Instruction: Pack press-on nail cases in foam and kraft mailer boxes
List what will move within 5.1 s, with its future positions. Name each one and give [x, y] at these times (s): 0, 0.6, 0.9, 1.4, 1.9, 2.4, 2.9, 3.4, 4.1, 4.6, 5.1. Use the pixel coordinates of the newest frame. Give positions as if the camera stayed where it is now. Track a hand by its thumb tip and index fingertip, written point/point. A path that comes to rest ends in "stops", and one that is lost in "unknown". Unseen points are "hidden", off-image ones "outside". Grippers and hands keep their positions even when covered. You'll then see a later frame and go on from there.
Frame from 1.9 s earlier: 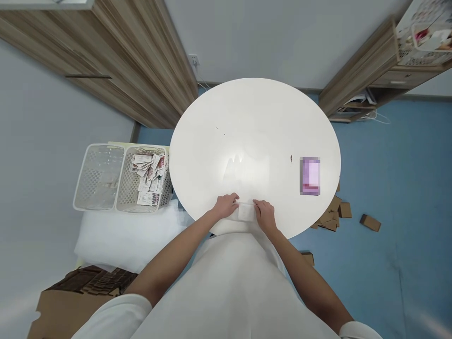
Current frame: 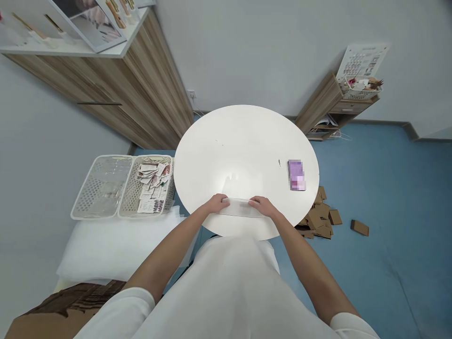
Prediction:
nail case wrapped in white foam: [239, 207] [241, 205] [248, 206] [246, 206] [251, 210] [245, 210] [240, 207] [241, 209] [244, 206] [242, 210] [244, 210]
left hand: [229, 204]/[227, 206] [222, 204]/[222, 198] [239, 213]/[244, 203] [240, 217]/[245, 204] [246, 225]/[252, 209] [242, 231]/[251, 215] [231, 221]/[223, 207] [233, 210]/[229, 210] [242, 216]/[242, 219] [239, 221]/[242, 217] [240, 217]/[246, 208]
right hand: [250, 203]/[249, 203] [259, 200]/[260, 195] [260, 205]/[264, 195] [254, 203]/[256, 195] [263, 211]/[264, 210] [255, 214]/[252, 208] [250, 218]/[252, 205] [249, 222]/[249, 207] [243, 219]/[244, 206] [245, 210]/[246, 204] [243, 223]/[245, 207]

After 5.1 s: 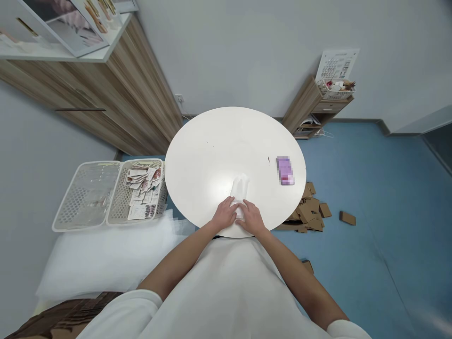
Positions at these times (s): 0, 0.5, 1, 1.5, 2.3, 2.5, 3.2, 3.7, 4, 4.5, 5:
nail case wrapped in white foam: [238, 207] [237, 214] [237, 203] [236, 201] [238, 200] [237, 201] [208, 191] [181, 181] stops
left hand: [235, 214]/[239, 206] [235, 227]/[236, 209] [232, 208]/[231, 204] [233, 206]/[229, 207] [230, 204]/[228, 207] [227, 206]/[225, 207] [205, 199]/[201, 193] [179, 191]/[175, 182] [180, 192]/[174, 183] [180, 200]/[169, 192] [193, 230]/[191, 220]
right hand: [238, 220]/[239, 205] [239, 226]/[238, 212] [241, 204]/[243, 206] [243, 205]/[245, 204] [246, 220]/[244, 205] [248, 211]/[248, 201] [214, 196]/[215, 189] [184, 185]/[188, 178] [186, 186]/[189, 179] [200, 193]/[202, 189] [221, 215]/[220, 213]

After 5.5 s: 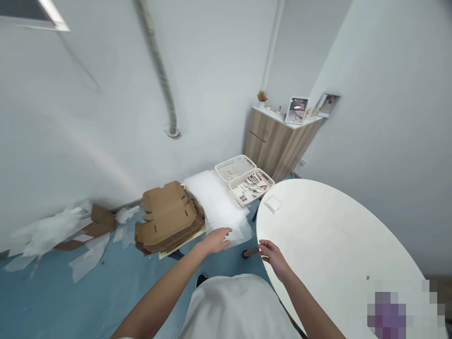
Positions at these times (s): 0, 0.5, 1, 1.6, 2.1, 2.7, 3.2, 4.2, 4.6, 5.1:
kraft mailer box: [166, 212] [166, 212] [166, 212] [168, 214] [167, 212] [172, 211] [190, 207] [302, 256] [309, 264] [320, 260]
left hand: [230, 242]/[232, 231] [171, 236]/[172, 232] [165, 238]/[169, 231] [178, 234]/[174, 229] [170, 231]/[176, 231] [172, 237]/[176, 238] [173, 231]/[164, 220] [275, 249]/[274, 251] [284, 253]/[285, 249] [290, 248]/[290, 243]
right hand: [260, 245]/[258, 243] [210, 242]/[210, 230] [197, 217]/[194, 210] [196, 212]/[195, 212] [176, 235]/[176, 227] [192, 218]/[200, 207] unknown

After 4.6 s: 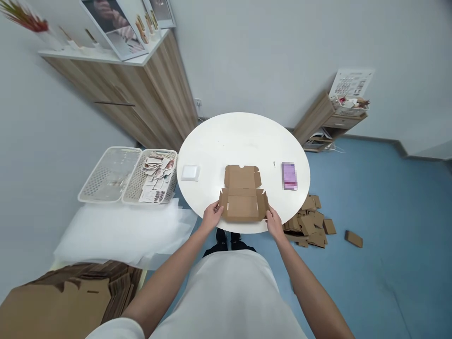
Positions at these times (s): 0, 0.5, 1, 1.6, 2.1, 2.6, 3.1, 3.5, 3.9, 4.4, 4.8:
kraft mailer box: [242, 195] [246, 183] [250, 180] [250, 174] [249, 174] [245, 178] [235, 190] [233, 193] [233, 196] [232, 197] [232, 193]
left hand: [222, 208]/[222, 202] [225, 198]/[224, 193] [235, 207]/[240, 199] [241, 197]/[241, 180] [243, 193]/[243, 175] [239, 200]/[241, 179] [212, 205]/[208, 191] [220, 203]/[216, 195] [216, 204]/[215, 202] [216, 205]/[214, 202] [224, 215]/[222, 189]
right hand: [267, 212]/[264, 205] [267, 204]/[268, 198] [265, 176]/[266, 172] [266, 173]/[261, 172] [264, 174]/[260, 172] [251, 201]/[250, 180] [240, 213]/[243, 190] [235, 218]/[239, 192] [234, 228]/[239, 196] [234, 227]/[237, 196] [238, 221]/[239, 193]

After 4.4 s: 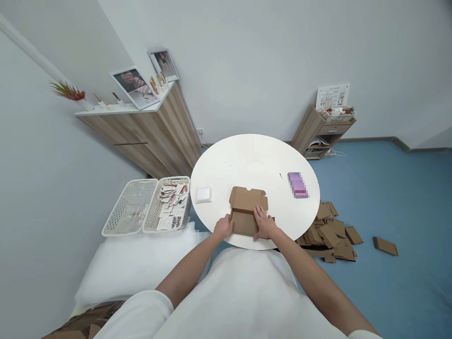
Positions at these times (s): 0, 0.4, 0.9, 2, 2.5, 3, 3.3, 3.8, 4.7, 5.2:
nail case wrapped in white foam: [203, 194] [203, 194] [203, 194] [203, 194] [203, 194] [203, 194] [203, 194] [203, 194] [215, 196] [257, 197]
kraft mailer box: [247, 211] [246, 207] [251, 206] [251, 205] [256, 200] [260, 193] stops
left hand: [233, 221]/[230, 218] [242, 231]/[236, 204] [247, 227]/[238, 203] [249, 233]/[233, 208] [250, 225]/[240, 212] [255, 218]/[244, 207] [242, 220]/[237, 212] [201, 205]/[198, 200] [209, 201]/[209, 198] [251, 203]/[249, 198]
right hand: [254, 242]/[252, 210] [257, 235]/[254, 206] [274, 213]/[274, 211] [264, 223]/[268, 219] [266, 223]/[271, 214] [272, 218]/[276, 208] [273, 219]/[277, 209] [214, 209]/[218, 201] [220, 200]/[221, 195] [263, 206]/[262, 200]

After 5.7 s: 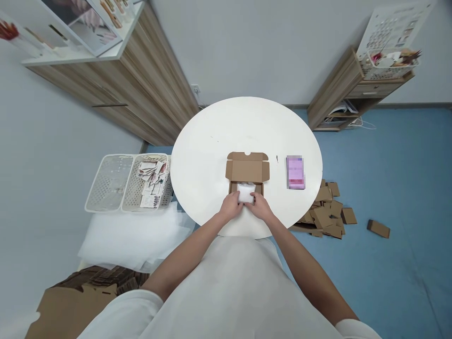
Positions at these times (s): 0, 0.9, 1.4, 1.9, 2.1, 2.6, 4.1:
kraft mailer box: [247, 178] [247, 180] [243, 183] [243, 195] [242, 198] [243, 199] [244, 185]
left hand: [241, 204]/[242, 194] [219, 167]/[228, 173] [213, 172]/[230, 174] [224, 189]/[228, 185] [230, 202]/[229, 193] [233, 211]/[226, 197] [227, 186]/[228, 177]
right hand: [247, 204]/[249, 194] [274, 166]/[264, 174] [271, 171]/[258, 173] [270, 186]/[258, 184] [259, 200]/[256, 192] [258, 209]/[260, 197] [263, 176]/[261, 185]

